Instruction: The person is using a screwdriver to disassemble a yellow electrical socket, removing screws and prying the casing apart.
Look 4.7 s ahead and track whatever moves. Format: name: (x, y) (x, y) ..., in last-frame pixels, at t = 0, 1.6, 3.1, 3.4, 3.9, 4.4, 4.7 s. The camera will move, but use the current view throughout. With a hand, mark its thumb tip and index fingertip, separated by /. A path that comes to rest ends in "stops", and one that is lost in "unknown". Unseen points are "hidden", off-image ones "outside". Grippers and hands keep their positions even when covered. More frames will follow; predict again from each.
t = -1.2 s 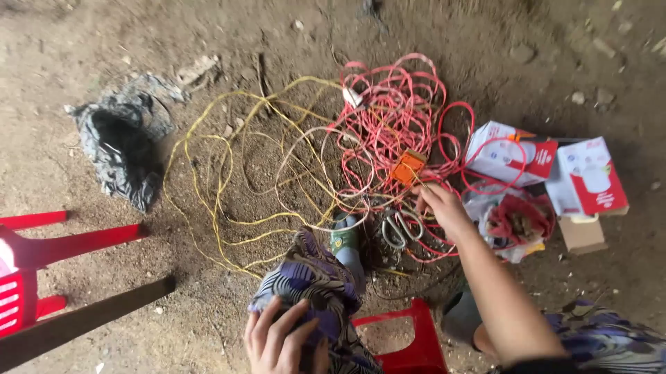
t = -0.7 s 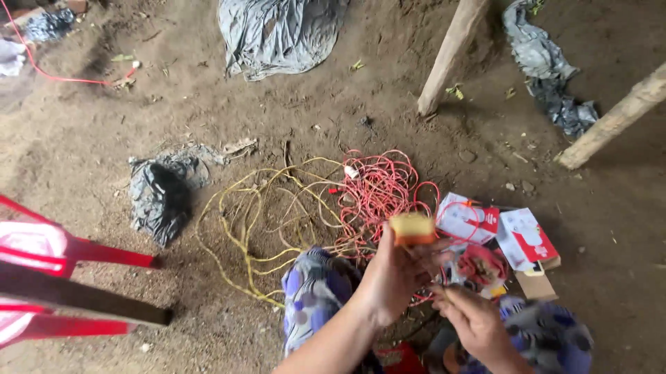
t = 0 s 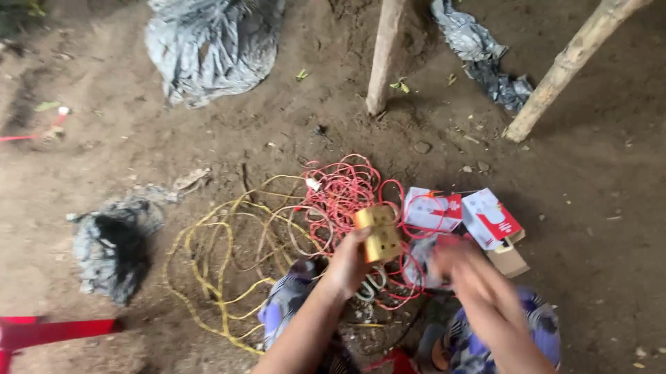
yellow and orange electrical socket: (379, 233) (343, 236) (344, 254) (341, 250) stops
orange and black screwdriver: (443, 193) (458, 159) (412, 255) (410, 256) (414, 256) (425, 252) (414, 249)
left hand: (368, 230)/(387, 220) (329, 236)/(318, 236) (308, 233)/(352, 232) (317, 239)/(344, 230) (320, 237)/(347, 230) (325, 233)/(349, 241) (314, 231)/(347, 238)
right hand: (444, 268)/(434, 238) (441, 175)/(446, 174) (431, 267)/(459, 242) (442, 280)/(452, 246) (446, 275)/(441, 267) (456, 258)/(458, 241) (446, 266)/(438, 266)

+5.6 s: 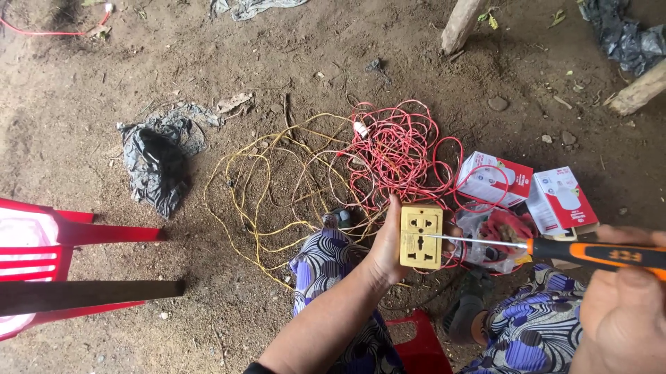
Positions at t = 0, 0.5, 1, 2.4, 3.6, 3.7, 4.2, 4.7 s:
yellow and orange electrical socket: (420, 237) (421, 233) (421, 236) (418, 245) (403, 237) stops
orange and black screwdriver: (552, 248) (548, 242) (571, 207) (565, 214) (508, 281) (504, 279) (505, 263) (497, 260)
left hand: (389, 195)/(447, 217) (388, 197)/(439, 210) (389, 198)/(441, 214) (411, 210)/(413, 218) (362, 204)/(389, 202) stops
right hand: (627, 268)/(648, 235) (609, 254)/(639, 233) (637, 193)/(623, 199) (647, 208)/(638, 205) (544, 301)/(586, 292) (534, 297)/(561, 290) (532, 272)/(564, 260) (520, 269)/(549, 257)

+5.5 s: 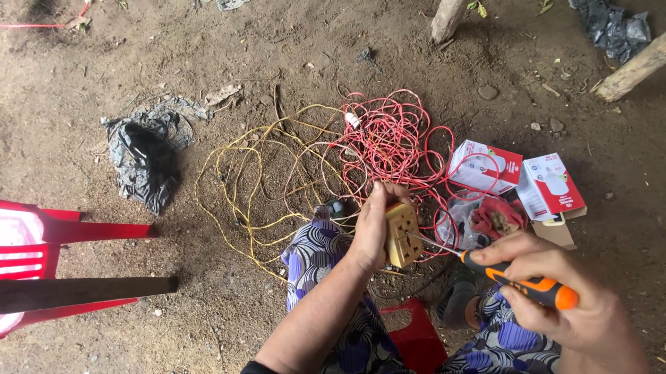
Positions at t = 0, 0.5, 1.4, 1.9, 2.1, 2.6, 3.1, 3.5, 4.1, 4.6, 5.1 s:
yellow and orange electrical socket: (403, 234) (406, 229) (419, 250) (411, 243) (408, 236) (407, 235) (412, 235) (414, 235) (415, 235) (416, 236) (410, 233)
orange and black screwdriver: (489, 266) (505, 249) (503, 277) (500, 230) (499, 223) (485, 221) (501, 235) (505, 227) (501, 230) (507, 248) (501, 222)
left hand: (379, 184)/(405, 198) (375, 185)/(401, 188) (405, 191)/(430, 213) (392, 179)/(420, 209) (383, 175)/(410, 201) (379, 179)/(410, 204) (385, 179)/(412, 206) (389, 180)/(413, 205) (392, 180)/(413, 204) (393, 181)/(416, 205) (378, 178)/(407, 198)
right hand: (508, 291)/(510, 280) (530, 269)/(520, 248) (488, 298)/(486, 293) (518, 219)/(532, 214) (502, 220)/(537, 202) (498, 225)/(522, 187) (522, 250)/(532, 235) (529, 223)/(551, 210) (531, 242)/(537, 219) (518, 268)/(528, 256) (520, 233)/(553, 205)

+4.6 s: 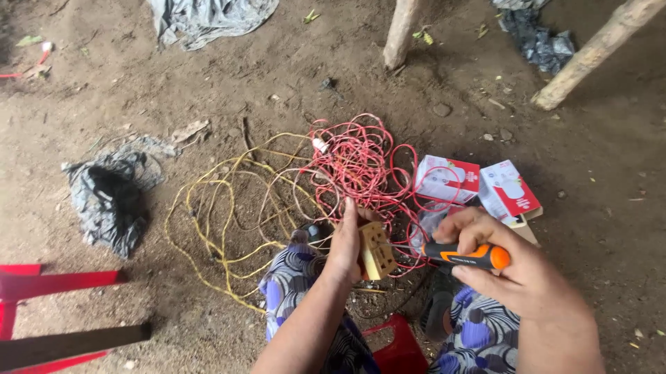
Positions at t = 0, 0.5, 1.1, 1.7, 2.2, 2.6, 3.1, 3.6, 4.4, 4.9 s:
orange and black screwdriver: (446, 251) (440, 229) (452, 229) (448, 222) (448, 223) (439, 217) (447, 224) (448, 221) stops
left hand: (348, 200)/(373, 220) (334, 198)/(364, 215) stops
right hand: (458, 269)/(464, 256) (457, 236)/(478, 209) (473, 212)/(494, 202) (467, 230)/(481, 197) (459, 221)/(478, 198) (453, 222)/(488, 185) (455, 218)/(463, 205) (449, 229)/(474, 179) (451, 227)/(472, 195) (448, 226)/(469, 197)

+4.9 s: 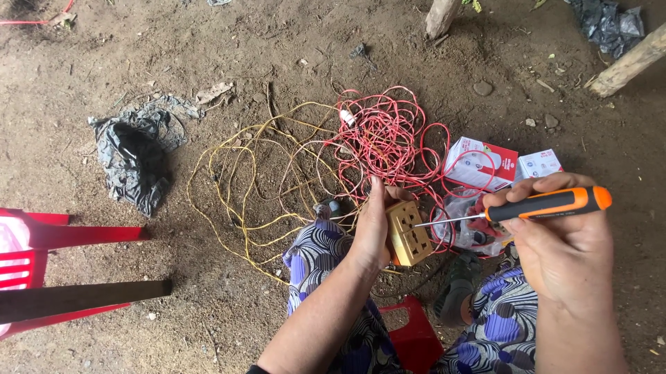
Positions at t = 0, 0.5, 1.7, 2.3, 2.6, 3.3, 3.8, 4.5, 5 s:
orange and black screwdriver: (511, 212) (508, 212) (508, 222) (505, 222) (506, 223) (510, 225) (506, 210) (511, 227) (510, 216)
right hand: (508, 220)/(543, 190) (508, 209)/(521, 196) (507, 226)/(526, 202) (504, 229)/(525, 202) (505, 228)/(521, 202) (512, 229)/(528, 203) (506, 224)/(538, 192) (515, 231)/(534, 207) (522, 231)/(545, 201)

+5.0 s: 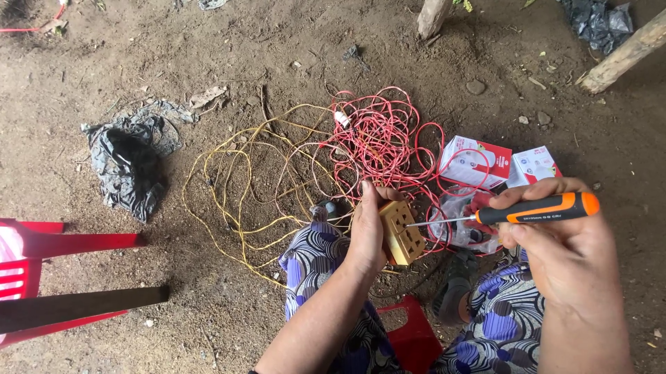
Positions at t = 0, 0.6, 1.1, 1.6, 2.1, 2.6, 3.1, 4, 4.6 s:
right hand: (513, 228)/(535, 198) (512, 225)/(540, 189) (508, 235)/(520, 214) (514, 227)/(537, 191) (518, 223)/(536, 201) (516, 219)/(538, 192) (514, 219)/(552, 180) (513, 218)/(549, 181) (519, 227)/(548, 204)

